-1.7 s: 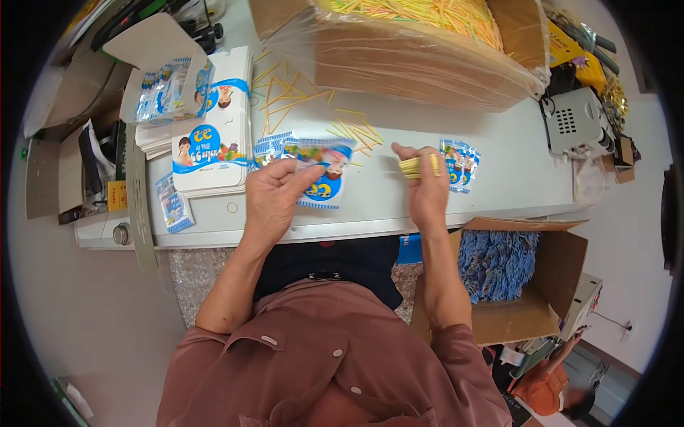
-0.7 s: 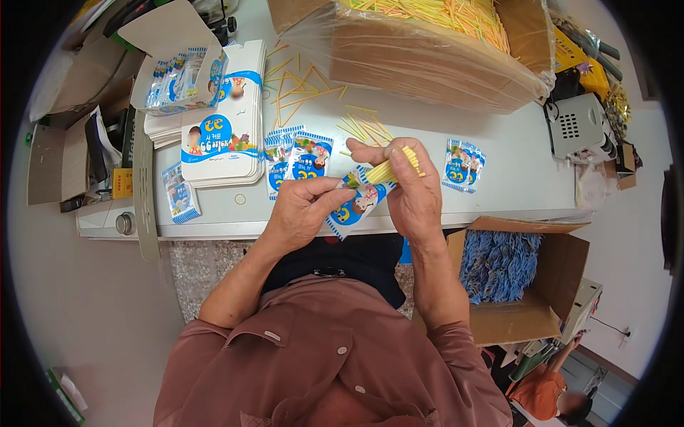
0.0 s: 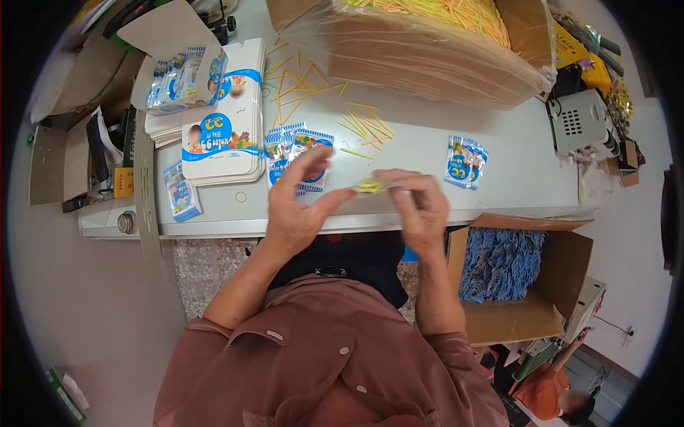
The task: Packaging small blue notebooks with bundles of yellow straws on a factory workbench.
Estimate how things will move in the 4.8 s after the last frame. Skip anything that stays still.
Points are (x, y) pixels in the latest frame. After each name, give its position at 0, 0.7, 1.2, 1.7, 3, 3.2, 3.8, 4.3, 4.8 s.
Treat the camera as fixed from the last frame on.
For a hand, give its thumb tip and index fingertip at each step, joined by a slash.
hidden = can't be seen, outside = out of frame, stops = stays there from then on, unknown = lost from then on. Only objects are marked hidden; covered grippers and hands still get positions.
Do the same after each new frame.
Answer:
blue printed pouch: (371, 189) (470, 159) stops
blue printed pouch: (312, 147) (311, 158) (300, 140) (294, 126) (317, 80) (313, 112) (362, 159) (366, 167) (372, 190)
bundle of yellow-orange straws: hidden hidden hidden hidden (424, 144) (411, 151) (441, 140) (426, 143) (426, 144)
left hand: (341, 188)/(324, 157) (301, 171)/(283, 168) (292, 168)/(283, 173) (293, 155)/(277, 169) (317, 98)/(325, 102) (312, 122)/(318, 117) (352, 162)/(351, 170) (351, 170)/(357, 168) (360, 185)/(365, 184)
right hand: (393, 190)/(398, 185) (498, 128)/(502, 130) (478, 18)/(476, 3) (471, 13)/(475, 6) (410, 141)/(403, 139) (403, 148)/(399, 145) (461, 125)/(448, 119) (451, 127)/(434, 119) (454, 132)/(436, 119)

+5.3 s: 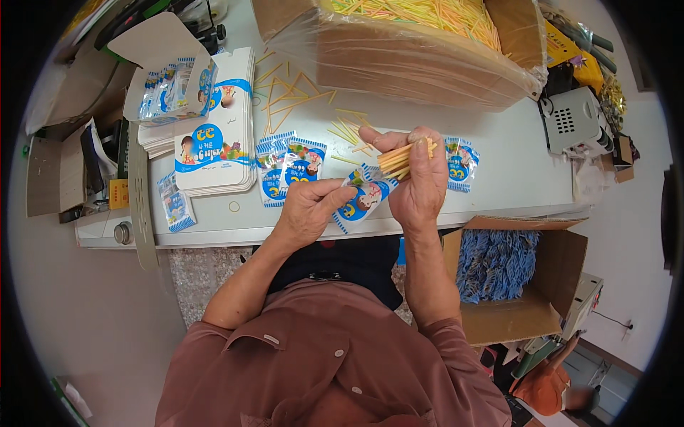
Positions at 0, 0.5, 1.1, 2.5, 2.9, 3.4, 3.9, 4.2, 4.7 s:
blue printed pouch: (361, 196) (353, 187) (350, 180) (416, 177) (455, 164) stops
bundle of yellow-orange straws: (402, 159) (379, 154) (367, 151) hidden hidden hidden hidden hidden hidden
left hand: (352, 191)/(357, 193) (349, 185)/(352, 182) (336, 172)/(343, 167) (331, 186)/(314, 163) (306, 172)/(283, 167) (291, 172)/(275, 173) (287, 177)/(274, 179) (282, 171)/(271, 170) (337, 102)/(320, 62)
right hand: (425, 144)/(407, 136) (386, 144)/(367, 141) (416, 139)/(411, 127) (416, 170)/(417, 163) (460, 150)/(476, 142) (490, 27)/(494, 24) (456, 18)/(454, 11) (471, 8)/(469, 4) (474, 50)/(453, 67)

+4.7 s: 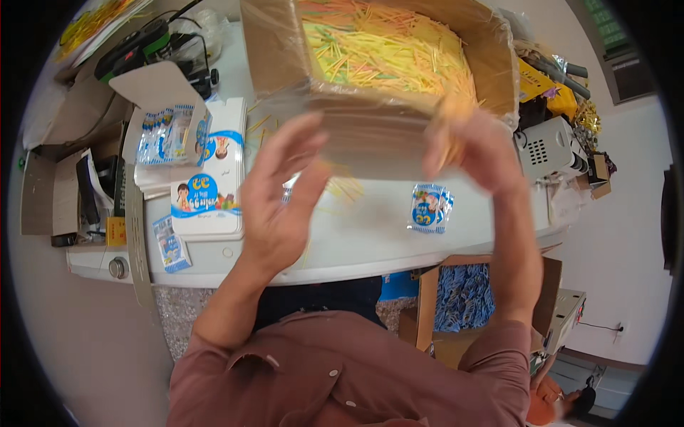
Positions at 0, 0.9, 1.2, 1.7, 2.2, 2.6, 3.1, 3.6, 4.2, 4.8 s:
blue printed pouch: (293, 211) (299, 215) (290, 214) (279, 215) (280, 220) (317, 247) (332, 259) (328, 261) (322, 244) (439, 202)
bundle of yellow-orange straws: (451, 130) (386, 213) (389, 214) (389, 214) (389, 211) (395, 209) (368, 223) (356, 234) hidden hidden
left hand: (333, 173)/(318, 131) (303, 214)/(290, 194) (293, 223)/(268, 206) (273, 214)/(269, 214) (259, 209)/(257, 206) (307, 235)/(310, 235) (323, 252)/(324, 247) (321, 250)/(322, 244) (306, 238)/(305, 223) (294, 217)/(269, 202)
right hand: (455, 118)/(434, 133) (377, 208)/(374, 205) (379, 209)/(376, 205) (391, 204)/(384, 201) (393, 199)/(387, 198) (416, 195)/(406, 192) (388, 207)/(373, 200) (363, 225)/(353, 218) (349, 241)/(340, 229) (445, 204)/(445, 207)

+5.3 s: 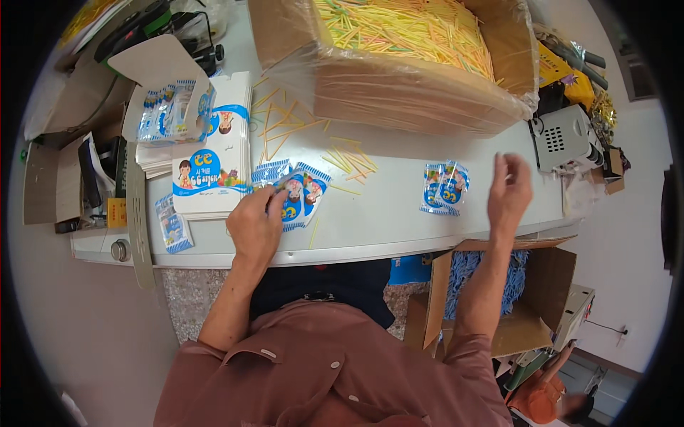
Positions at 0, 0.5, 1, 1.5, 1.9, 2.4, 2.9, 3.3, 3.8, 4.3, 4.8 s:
blue printed pouch: (290, 200) (263, 188) (276, 172) (264, 164) (326, 160) (339, 212) (299, 193) (301, 195) (318, 215) (336, 250) (344, 261)
bundle of yellow-orange straws: hidden hidden hidden (496, 30) (370, 223) (335, 259) (420, 182) (406, 187) (407, 190) (396, 198) (376, 224)
left hand: (285, 198)/(273, 195) (250, 200)/(254, 208) (263, 187)/(266, 192) (248, 165)/(257, 155) (311, 141)/(331, 137) (338, 191)/(353, 192) (285, 177)/(301, 167) (280, 180)/(297, 172) (310, 198)/(319, 197) (331, 239)/(334, 240) (340, 245)/(344, 252)
right hand: (497, 156)/(502, 155) (448, 50)/(448, 37) (444, 51)/(443, 42) (495, 18)/(482, 20) (364, 199)/(349, 203) (328, 233)/(315, 245) (407, 174)/(403, 175) (395, 180)/(395, 177) (411, 178)/(404, 176) (425, 181)/(410, 177) (399, 214)/(386, 206)

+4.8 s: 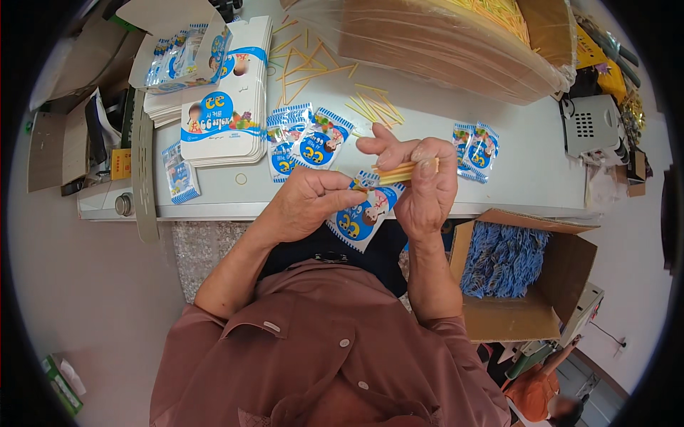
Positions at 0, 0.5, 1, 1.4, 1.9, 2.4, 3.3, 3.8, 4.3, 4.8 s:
blue printed pouch: (363, 211) (361, 198) (375, 172) (451, 149) (460, 145) (456, 142) stops
blue printed pouch: (322, 139) (322, 139) (322, 139) (322, 139) (323, 140) (311, 138) (302, 125) (301, 121) (300, 86) (289, 119)
bundle of yellow-orange straws: hidden hidden hidden hidden hidden hidden hidden hidden (544, 16) (523, 35)
left hand: (359, 197)/(363, 206) (364, 188)/(370, 178) (335, 167)/(324, 142) (313, 148)/(283, 139) (312, 148)/(292, 144) (302, 146)/(284, 144) (299, 146)/(300, 139) (295, 139)/(296, 133) (291, 108)/(293, 103) (285, 131)/(287, 126)
right hand: (431, 162)/(416, 153) (396, 154)/(377, 150) (405, 174)/(410, 165) (466, 142)/(472, 150) (468, 136)/(471, 142) (480, 133)/(500, 117) (511, 24)/(507, 14) (515, 22)/(515, 18) (539, 6)/(532, 18) (518, 26)/(524, 27)

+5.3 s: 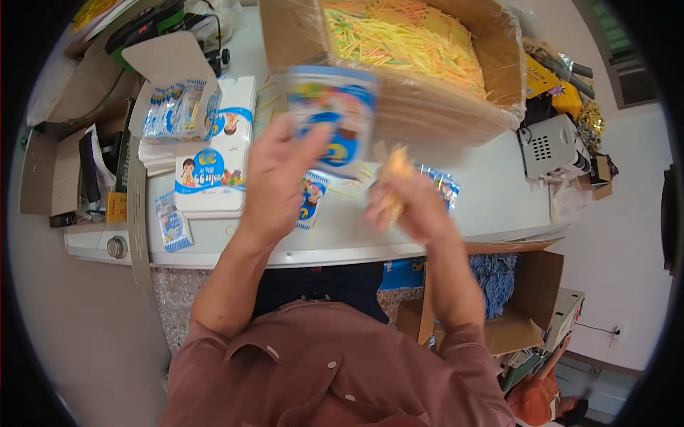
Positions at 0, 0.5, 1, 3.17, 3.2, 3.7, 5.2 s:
blue printed pouch: (330, 120) (307, 145) (307, 171) (421, 188) (420, 189) (413, 187) (413, 187)
blue printed pouch: (311, 200) (311, 200) (311, 200) (311, 200) (311, 200) (302, 198) (309, 144)
bundle of yellow-orange straws: (394, 184) (382, 197) (387, 198) hidden hidden hidden hidden
left hand: (318, 132)/(325, 116) (308, 153)/(313, 147) (304, 171)/(310, 168) (292, 206)/(274, 195) (292, 206)/(275, 196) (286, 210)/(274, 200) (279, 166)/(284, 174)
right hand: (398, 165)/(383, 178) (369, 194)/(359, 195) (376, 192)/(371, 190) (430, 184)/(436, 188) (431, 185)/(438, 188) (481, 80)/(481, 71) (437, 153)/(419, 164)

